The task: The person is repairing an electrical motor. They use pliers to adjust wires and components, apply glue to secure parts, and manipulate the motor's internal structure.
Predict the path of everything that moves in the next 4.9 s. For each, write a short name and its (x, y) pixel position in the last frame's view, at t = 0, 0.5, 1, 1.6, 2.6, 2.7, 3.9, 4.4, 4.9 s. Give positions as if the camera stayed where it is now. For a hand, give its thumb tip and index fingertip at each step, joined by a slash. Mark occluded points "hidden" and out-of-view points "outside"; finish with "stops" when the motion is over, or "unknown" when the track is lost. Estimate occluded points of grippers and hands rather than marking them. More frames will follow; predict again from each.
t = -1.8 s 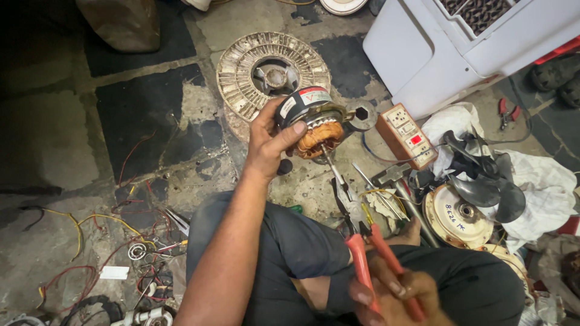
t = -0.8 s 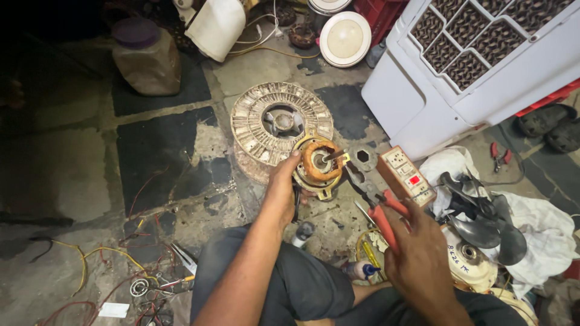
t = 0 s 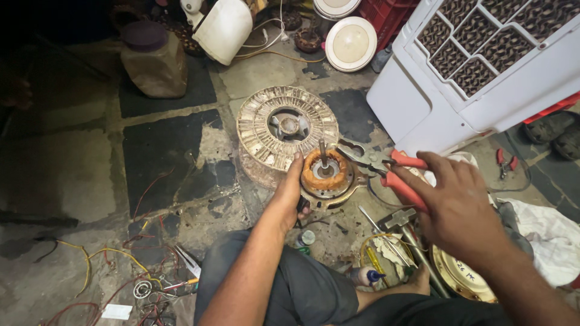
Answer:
motor stator with copper windings: (325, 174) (330, 177) (304, 160) (312, 170) (317, 173) (316, 174) (302, 151) (289, 135) (289, 135)
large red-handled pliers: (390, 171) (400, 171) (374, 253) (368, 273) (370, 270) (370, 269) (440, 310) (389, 310) outside
metal rotor with shaft: (324, 167) (332, 173) (319, 182) (325, 195) (329, 199) (328, 200) (462, 246) (407, 234) (368, 244)
left hand: (298, 154)/(318, 170) (301, 155)/(318, 171) (297, 155)/(278, 138) (302, 161)/(289, 143) (311, 166)/(296, 146) (311, 167)/(295, 147) (269, 132)/(281, 137) (275, 137)/(246, 128) (385, 259)/(368, 224)
right hand: (424, 212)/(395, 168) (446, 209)/(411, 180) (406, 320)/(385, 301) outside outside outside outside outside outside

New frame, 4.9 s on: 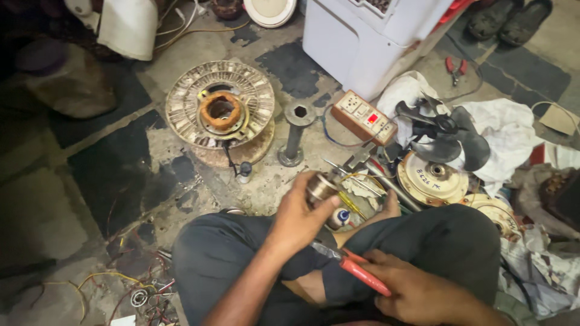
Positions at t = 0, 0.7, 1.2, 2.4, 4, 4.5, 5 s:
large red-handled pliers: (348, 262) (354, 285) stops
metal rotor with shaft: (321, 190) (343, 216) (365, 219) (415, 204) (377, 204) (361, 200) hidden
left hand: (338, 198)/(318, 171) (352, 231)/(341, 194) (362, 230)/(373, 198) (420, 221)/(425, 178) (380, 221)/(371, 184) (376, 213)/(355, 182) (311, 250)/(296, 222)
right hand: (382, 305)/(346, 263) (375, 224)/(380, 211) (392, 212)/(393, 218) (539, 239)/(545, 252) (539, 190)/outside unknown

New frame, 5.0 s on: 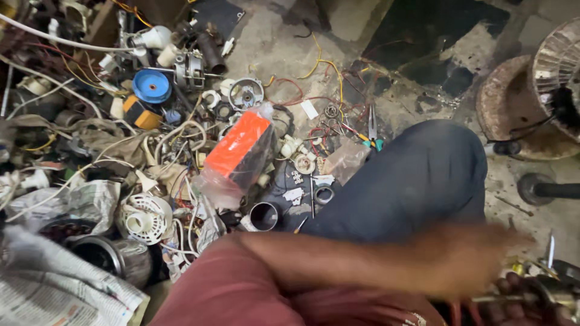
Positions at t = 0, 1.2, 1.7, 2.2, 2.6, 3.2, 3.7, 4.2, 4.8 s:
metal rotor with shaft: hidden hidden hidden hidden outside outside (571, 277) outside outside
dirty beige rag: (113, 150) (113, 150) (56, 149) outside (448, 259) (522, 303) outside (510, 303) outside
left hand: (485, 261)/(509, 233) (106, 115)/(111, 119) (13, 97)/(9, 99) outside outside (572, 260)/outside (552, 275)/outside outside outside

